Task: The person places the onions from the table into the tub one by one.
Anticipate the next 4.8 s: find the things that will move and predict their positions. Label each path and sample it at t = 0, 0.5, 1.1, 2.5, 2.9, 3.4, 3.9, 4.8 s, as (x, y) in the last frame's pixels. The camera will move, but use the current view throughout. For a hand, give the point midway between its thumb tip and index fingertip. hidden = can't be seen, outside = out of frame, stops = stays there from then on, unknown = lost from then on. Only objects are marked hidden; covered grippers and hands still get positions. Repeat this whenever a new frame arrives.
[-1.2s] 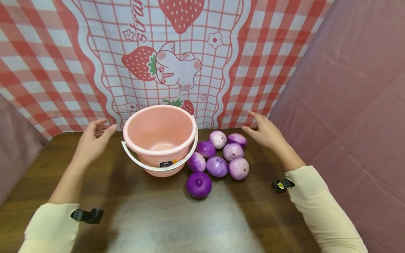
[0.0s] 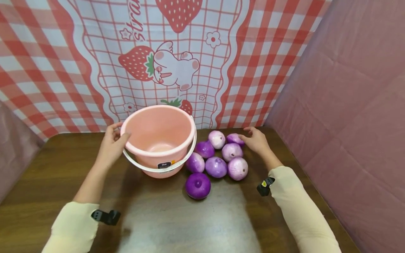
purple and white onion: (235, 139) (235, 139) (234, 139) (238, 138) (242, 135) (246, 132) (243, 128) (236, 121)
right hand: (246, 132) (245, 134) (245, 137) (245, 135) (250, 132) (253, 129) (251, 125) (244, 117)

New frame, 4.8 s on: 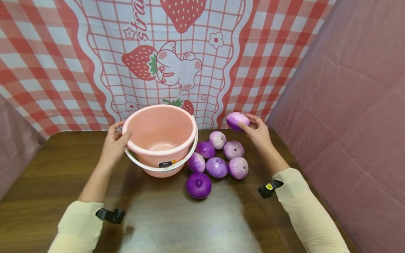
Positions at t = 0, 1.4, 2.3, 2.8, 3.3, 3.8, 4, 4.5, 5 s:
purple and white onion: (238, 122) (224, 113) (212, 108) (205, 109) (197, 110) (190, 111) (187, 112) (181, 113) (176, 114)
right hand: (245, 118) (233, 110) (222, 106) (213, 106) (207, 107) (198, 108) (196, 109) (190, 110) (184, 111)

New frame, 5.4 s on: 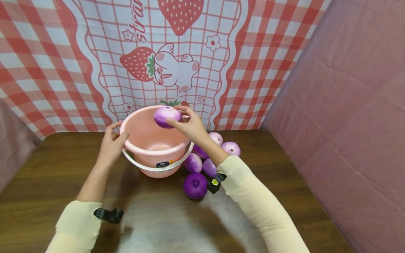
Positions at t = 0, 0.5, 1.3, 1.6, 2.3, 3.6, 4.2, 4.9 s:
purple and white onion: (167, 117) (161, 118) (154, 122) (152, 123) (151, 129) (154, 148) stops
right hand: (175, 113) (169, 114) (158, 119) (156, 120) (154, 126) (157, 123) (161, 120) (172, 114)

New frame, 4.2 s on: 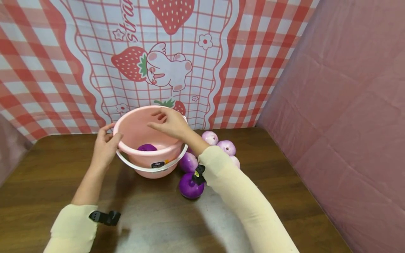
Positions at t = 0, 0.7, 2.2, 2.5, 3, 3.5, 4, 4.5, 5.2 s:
right hand: (155, 120) (165, 114) (192, 115) (196, 116) (202, 119) (207, 123) (213, 126) (219, 130) (227, 135)

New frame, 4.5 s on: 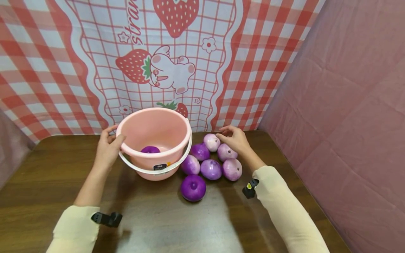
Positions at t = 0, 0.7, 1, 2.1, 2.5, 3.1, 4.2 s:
pale purple onion: (227, 153) (227, 153) (227, 153) (228, 152) (228, 152) (227, 152) (233, 146)
right hand: (222, 133) (229, 138) (232, 141) (234, 146) (233, 147) (232, 147) (239, 141)

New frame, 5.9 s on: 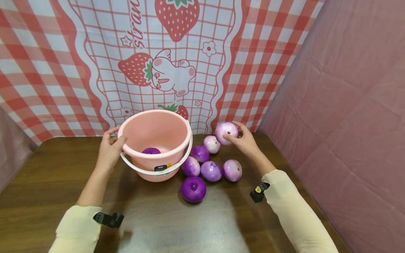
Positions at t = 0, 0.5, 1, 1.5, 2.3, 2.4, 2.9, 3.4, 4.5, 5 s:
pale purple onion: (227, 133) (222, 128) (218, 124) (212, 121) (204, 118) (203, 118) (196, 117) (188, 116) (171, 117) (163, 120)
right hand: (232, 128) (227, 123) (224, 118) (217, 115) (210, 113) (209, 113) (202, 111) (194, 111) (177, 112) (169, 115)

